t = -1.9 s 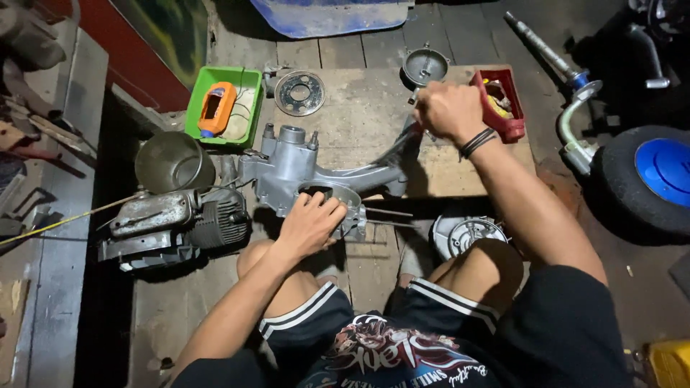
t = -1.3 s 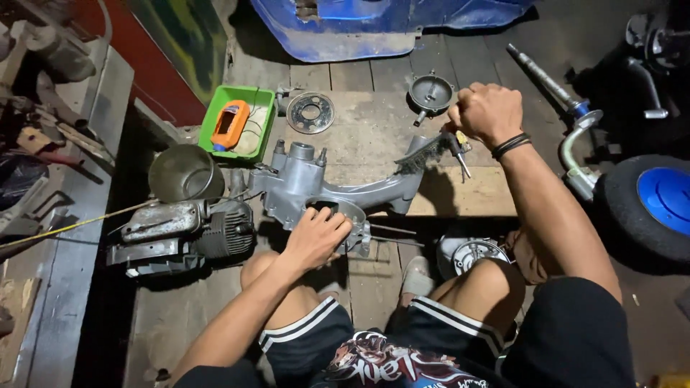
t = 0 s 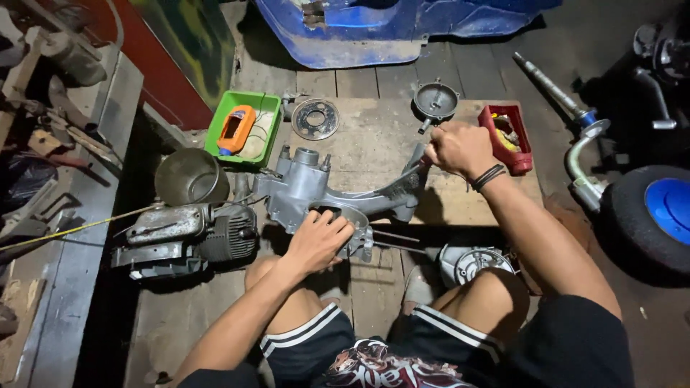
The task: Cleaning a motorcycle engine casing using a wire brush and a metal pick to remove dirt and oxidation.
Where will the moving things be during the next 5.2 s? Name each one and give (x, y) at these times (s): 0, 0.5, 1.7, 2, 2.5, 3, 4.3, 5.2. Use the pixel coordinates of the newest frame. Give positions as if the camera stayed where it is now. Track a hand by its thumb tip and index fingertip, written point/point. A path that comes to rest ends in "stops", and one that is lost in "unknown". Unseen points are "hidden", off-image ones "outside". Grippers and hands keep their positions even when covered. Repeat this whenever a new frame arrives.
red-handled wire brush: (418, 165) (432, 153) (439, 151) (422, 164) (438, 149) (430, 155) (429, 149) (419, 165)
right hand: (432, 146)/(442, 141) (451, 122)/(462, 120) (453, 124)/(466, 123) (441, 139)/(453, 143) (461, 116)/(470, 116) (445, 133)/(465, 135) (442, 118)/(455, 114) (441, 136)/(449, 137)

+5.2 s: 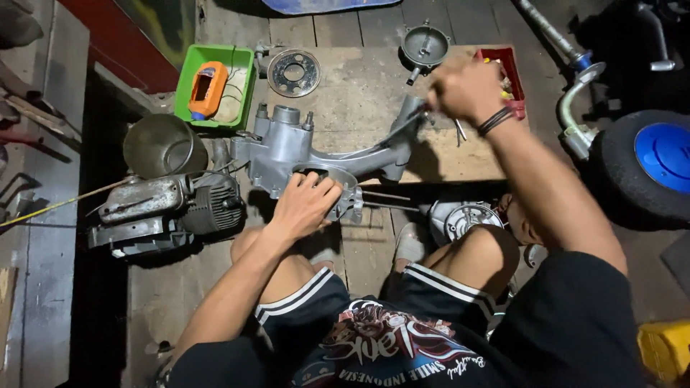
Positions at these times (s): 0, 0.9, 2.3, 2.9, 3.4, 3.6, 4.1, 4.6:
red-handled wire brush: (413, 119) (411, 113) (390, 126) (405, 116) (411, 109) (400, 113) (398, 105) (409, 84)
right hand: (437, 85)/(447, 86) (427, 82)/(449, 89) (415, 99)/(427, 103) (423, 88)/(438, 84) (443, 71)/(446, 78) (419, 78)/(421, 78) (408, 58)/(422, 73) (442, 60)/(446, 73)

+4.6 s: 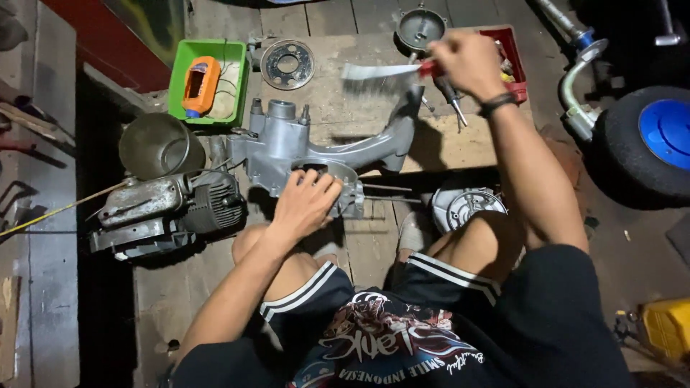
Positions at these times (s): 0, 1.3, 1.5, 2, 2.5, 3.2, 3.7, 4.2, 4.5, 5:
silver engine casing: (312, 155) (328, 130) (327, 127) (323, 127) (330, 121) (322, 128) stops
red-handled wire brush: (403, 70) (486, 67) (467, 78) (524, 53) (443, 137) (438, 159) (435, 155) (418, 139) (397, 105) (400, 109)
left hand: (328, 213)/(335, 180) (352, 155)/(333, 106) (350, 144)/(330, 104) (347, 133)/(329, 104) (350, 122)/(334, 97) (347, 131)/(331, 110) (348, 138)/(332, 116) stops
right hand: (436, 42)/(442, 56) (499, 96)/(500, 92) (484, 103)/(486, 97) (521, 83)/(529, 72) (439, 160)/(447, 139) (448, 184)/(446, 168) (443, 180)/(442, 164) (436, 159)/(430, 148) (414, 121)/(408, 112) (417, 124)/(412, 122)

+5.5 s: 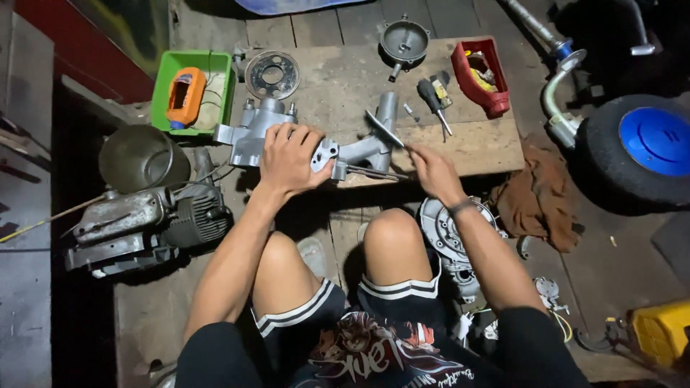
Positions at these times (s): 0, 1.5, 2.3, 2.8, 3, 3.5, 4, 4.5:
red-handled wire brush: (395, 139) (403, 146) (400, 139) (407, 152) (387, 121) (401, 136) (409, 157) (407, 155)
right hand: (414, 155)/(408, 146) (421, 166)/(414, 156) (417, 156)/(413, 145) (426, 170)/(420, 159) (405, 139)/(401, 130) (419, 154)/(414, 143) (428, 174)/(423, 163) (426, 173)/(422, 165)

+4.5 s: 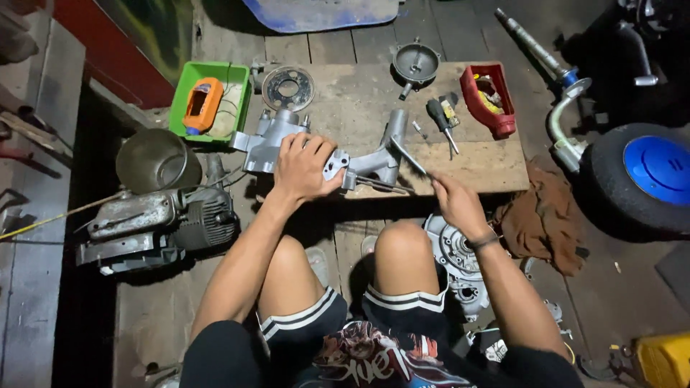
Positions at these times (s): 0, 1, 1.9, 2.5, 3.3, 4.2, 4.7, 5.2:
red-handled wire brush: (417, 166) (399, 130) (419, 168) (419, 167) (396, 131) (415, 154) (405, 128) (405, 120)
right hand: (435, 184)/(431, 176) (414, 145)/(412, 141) (436, 184)/(431, 176) (436, 185)/(431, 176) (410, 146)/(406, 139) (432, 171)/(427, 163) (418, 143)/(414, 139) (417, 134)/(414, 128)

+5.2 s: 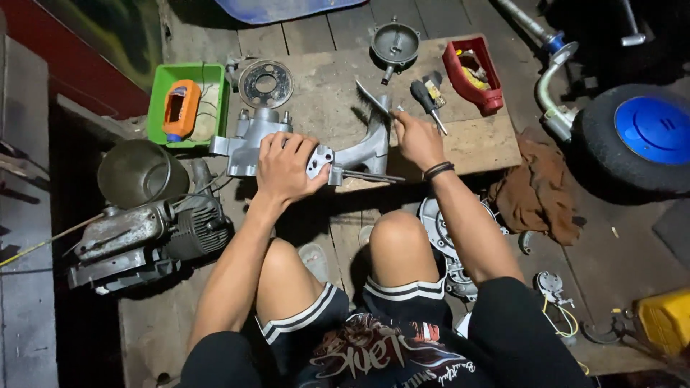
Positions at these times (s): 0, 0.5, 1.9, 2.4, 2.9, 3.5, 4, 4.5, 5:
red-handled wire brush: (384, 110) (389, 123) (395, 119) (399, 128) (403, 157) (404, 159) (407, 160) (408, 161) (400, 137)
right hand: (397, 123)/(394, 117) (404, 138)/(400, 129) (406, 139)/(402, 128) (408, 146)/(406, 136) (414, 174)/(410, 163) (414, 177)/(411, 167) (418, 179)/(414, 165) (419, 181)/(415, 168) (409, 156)/(407, 148)

